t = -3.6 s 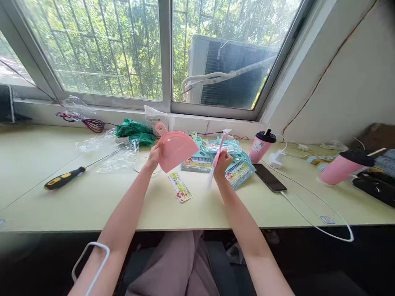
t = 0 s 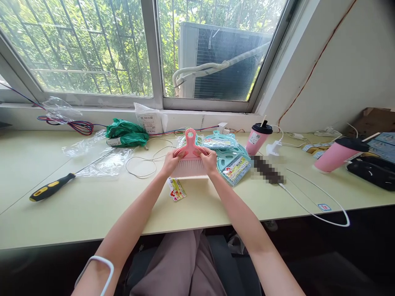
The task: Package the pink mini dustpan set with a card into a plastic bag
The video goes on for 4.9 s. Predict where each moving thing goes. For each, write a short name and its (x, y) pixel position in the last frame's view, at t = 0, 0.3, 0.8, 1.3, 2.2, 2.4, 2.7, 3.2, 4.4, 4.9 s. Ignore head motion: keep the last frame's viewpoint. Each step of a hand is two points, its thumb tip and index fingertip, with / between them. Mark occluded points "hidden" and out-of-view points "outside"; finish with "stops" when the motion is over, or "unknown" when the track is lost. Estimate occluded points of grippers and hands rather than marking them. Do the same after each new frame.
pink mini dustpan: (190, 160) (187, 158) (150, 146) (154, 148) (177, 146) (179, 147) (185, 149) (188, 147) (197, 145) (202, 145)
pink mini brush: (190, 156) (187, 155) (150, 146) (154, 148) (177, 147) (179, 147) (184, 149) (186, 148) (195, 144) (200, 144)
colorful printed card: (177, 189) (177, 189) (174, 189) (181, 184) (196, 150) (196, 151) (196, 152) (197, 154) (202, 151) (207, 151)
clear plastic bag: (106, 164) (106, 164) (106, 164) (106, 164) (106, 164) (106, 164) (106, 164) (106, 164) (133, 137) (174, 147)
left hand: (187, 152)/(187, 153) (185, 150)/(185, 152) (150, 149)/(143, 146) (153, 150)/(146, 148) (178, 150)/(170, 146) (182, 151)/(172, 147) (187, 151)/(180, 147) (191, 158)/(181, 147) (149, 146)/(153, 143) (177, 156)/(179, 155)
right hand: (196, 150)/(195, 147) (196, 149)/(197, 145) (169, 189)/(162, 183) (182, 189)/(171, 172) (194, 150)/(196, 153) (194, 149)/(197, 154) (196, 149)/(196, 156) (195, 150)/(199, 148) (202, 149)/(204, 146) (207, 150)/(209, 147)

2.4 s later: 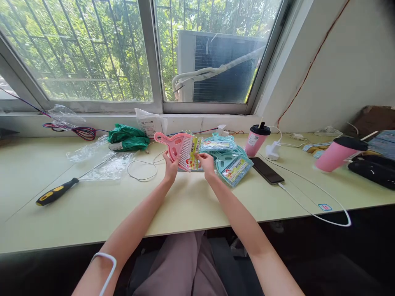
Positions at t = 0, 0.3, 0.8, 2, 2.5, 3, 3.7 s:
pink mini dustpan: (179, 150) (185, 152) (187, 150) (196, 147) (201, 148) (189, 153) (181, 157)
pink mini brush: (179, 150) (183, 152) (186, 151) (194, 147) (200, 146) (187, 153) (179, 157)
colorful printed card: (195, 154) (195, 155) (196, 157) (201, 153) (206, 153) (195, 158) (187, 163)
clear plastic bag: (108, 167) (108, 167) (108, 167) (134, 141) (174, 150) (166, 158) (152, 128)
left hand: (181, 154)/(172, 150) (186, 154)/(180, 150) (191, 161)/(181, 150) (150, 150)/(153, 147) (177, 159)/(179, 158) (158, 156)/(158, 156) (160, 147)/(162, 143)
right hand: (193, 152)/(197, 157) (195, 152)/(196, 158) (195, 152)/(199, 150) (201, 152)/(204, 148) (206, 152)/(208, 149) (194, 155)/(197, 153) (187, 160)/(190, 159)

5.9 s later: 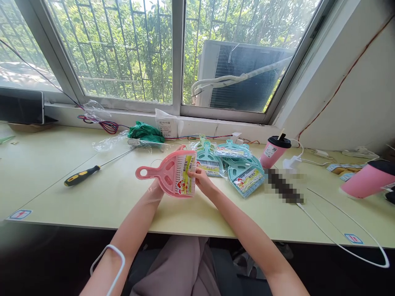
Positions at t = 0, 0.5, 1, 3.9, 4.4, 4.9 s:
pink mini dustpan: (175, 173) (195, 155) (205, 151) (178, 179) (176, 181) (202, 157)
pink mini brush: (173, 173) (194, 154) (204, 150) (177, 179) (174, 182) (201, 156)
colorful printed card: (187, 174) (202, 161) (210, 159) (193, 179) (190, 180) (208, 164)
clear plastic bag: hidden (185, 145) (199, 147) (169, 188) (171, 185) (201, 155)
right hand: (188, 172)/(186, 169) (204, 160)/(204, 158) (213, 159)/(213, 156) (194, 165)/(192, 164) (191, 167)/(189, 166) (215, 158)/(215, 156)

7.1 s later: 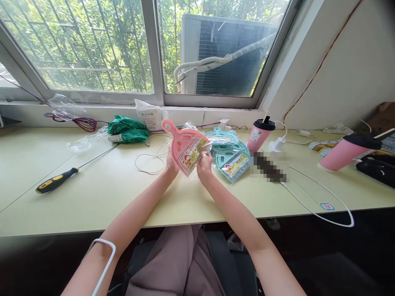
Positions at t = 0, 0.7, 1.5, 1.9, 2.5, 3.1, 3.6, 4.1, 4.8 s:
pink mini dustpan: (187, 149) (191, 144) (164, 139) (175, 146) (183, 146) (189, 142) (183, 143) (186, 143) (181, 139)
pink mini brush: (186, 147) (191, 142) (164, 138) (174, 145) (182, 145) (189, 140) (183, 141) (186, 141) (181, 138)
colorful printed card: (194, 154) (196, 152) (167, 147) (178, 153) (186, 156) (188, 151) (184, 153) (185, 153) (182, 147)
clear plastic bag: (188, 148) (192, 146) (166, 143) (176, 148) (183, 149) (189, 144) (183, 145) (186, 146) (181, 141)
left hand: (171, 140)/(185, 140) (190, 153)/(185, 145) (161, 150)/(161, 141) (171, 156)/(173, 145) (179, 158)/(179, 146) (183, 159)/(168, 133) (177, 150)/(174, 145) (175, 150)/(177, 147) (172, 146)/(173, 145)
right hand: (200, 148)/(200, 146) (204, 147)/(204, 143) (198, 149)/(191, 142) (196, 145)/(196, 148) (202, 146)/(204, 139) (208, 146)/(204, 145) (200, 147)/(198, 144) (194, 150)/(199, 143) (188, 149)/(187, 153)

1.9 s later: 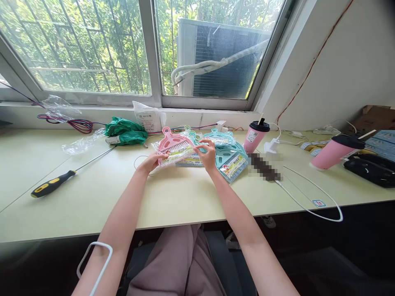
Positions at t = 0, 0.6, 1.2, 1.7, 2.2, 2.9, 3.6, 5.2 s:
pink mini dustpan: (175, 147) (183, 147) (188, 144) (183, 145) (185, 144) (180, 140) (217, 139) (217, 139)
pink mini brush: (174, 146) (182, 146) (188, 141) (183, 142) (185, 142) (180, 140) (217, 139) (217, 139)
colorful printed card: (178, 155) (186, 157) (188, 152) (183, 154) (185, 154) (182, 148) (215, 146) (215, 146)
clear plastic bag: (177, 150) (183, 150) (188, 146) (183, 146) (185, 147) (180, 142) (217, 141) (217, 141)
colorful printed card: hidden hidden hidden hidden hidden hidden (191, 159) (181, 165)
left hand: (170, 157)/(172, 146) (178, 159)/(178, 147) (183, 160)/(167, 135) (176, 151)/(173, 147) (174, 151)/(176, 148) (171, 148)/(172, 146) (161, 149)/(163, 148) (172, 149)/(171, 160)
right hand: (195, 146)/(195, 149) (201, 147)/(203, 141) (206, 147)/(202, 146) (199, 148)/(197, 145) (192, 151)/(197, 144) (187, 150)/(186, 154) (223, 139)/(217, 150) (182, 168)/(182, 167)

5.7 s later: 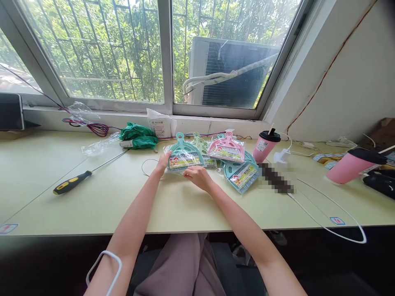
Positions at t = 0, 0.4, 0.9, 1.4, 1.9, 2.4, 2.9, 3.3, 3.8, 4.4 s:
bagged teal dustpan set: (184, 155) (184, 146) (186, 149) (186, 148) (187, 148) (183, 148) stops
colorful printed card: (184, 162) (186, 158) (191, 163) (196, 160) (201, 160) (191, 160) (196, 158) (199, 160) (194, 158) (197, 159)
left hand: (174, 150)/(175, 155) (170, 145)/(174, 147) (170, 148)/(173, 148) (172, 147)/(174, 150) (174, 147)/(175, 152) (168, 146)/(170, 153) (165, 147)/(168, 149) (170, 147)/(173, 151) (166, 148)/(169, 149) (167, 147)/(172, 151)
right hand: (185, 175)/(185, 179) (189, 164)/(189, 168) (189, 167)/(189, 164) (193, 164)/(192, 163) (200, 159)/(196, 162) (188, 164)/(191, 162) (191, 161)/(196, 162) (192, 160)/(196, 164) (189, 166)/(194, 168) (193, 161)/(198, 166)

